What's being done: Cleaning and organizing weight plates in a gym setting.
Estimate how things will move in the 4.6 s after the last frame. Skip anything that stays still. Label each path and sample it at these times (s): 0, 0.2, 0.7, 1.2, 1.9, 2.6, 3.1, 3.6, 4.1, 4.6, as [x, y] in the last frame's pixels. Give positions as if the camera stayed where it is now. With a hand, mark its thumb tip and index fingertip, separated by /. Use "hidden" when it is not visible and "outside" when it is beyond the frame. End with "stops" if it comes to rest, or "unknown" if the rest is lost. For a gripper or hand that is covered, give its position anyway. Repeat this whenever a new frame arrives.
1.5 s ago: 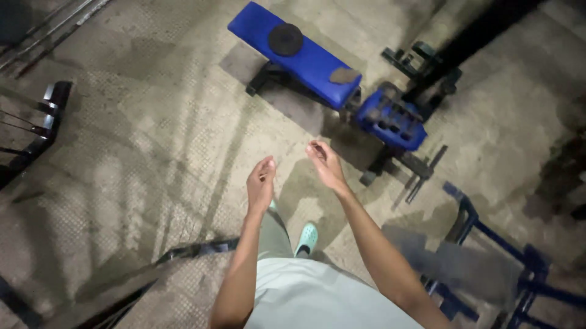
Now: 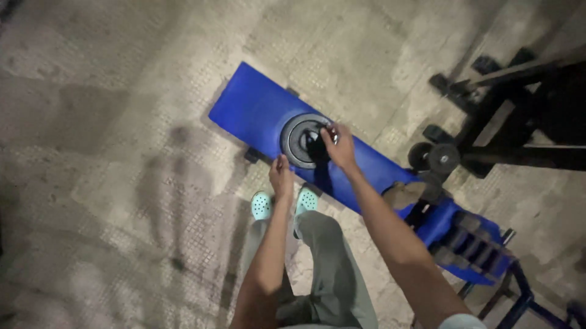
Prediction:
black round weight plate: [309, 141] [305, 142] [302, 151] [309, 170] outside outside outside outside outside outside
left hand: [284, 157]/[284, 155] [286, 158]/[282, 156] [292, 166]/[276, 168] [285, 160]/[280, 159] [411, 270]/[403, 242] outside outside outside outside outside
right hand: [322, 132]/[329, 128] [315, 121]/[324, 112] [308, 131]/[323, 125] [328, 155]/[334, 158] outside outside outside outside outside outside

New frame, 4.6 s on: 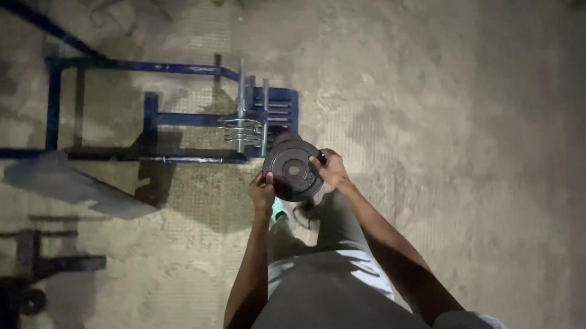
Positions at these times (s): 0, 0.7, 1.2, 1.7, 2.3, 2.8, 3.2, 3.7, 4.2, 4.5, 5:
black round weight plate: [293, 170] [296, 143] [298, 153] [292, 149] [295, 149] [290, 146] [287, 148] [287, 148] [287, 148] hidden hidden
left hand: [270, 172]/[271, 168] [284, 150]/[277, 149] [286, 161]/[282, 156] [284, 157]/[277, 154] [287, 158]/[280, 158] [282, 150]/[279, 151] [250, 206]/[248, 202] outside outside outside outside
right hand: [311, 158]/[319, 158] [302, 128]/[306, 127] [300, 139]/[306, 139] [295, 136]/[301, 137] [297, 135]/[301, 133] [285, 140]/[288, 127] [253, 185]/[249, 179] [214, 277]/[210, 266] outside/[128, 321] outside outside

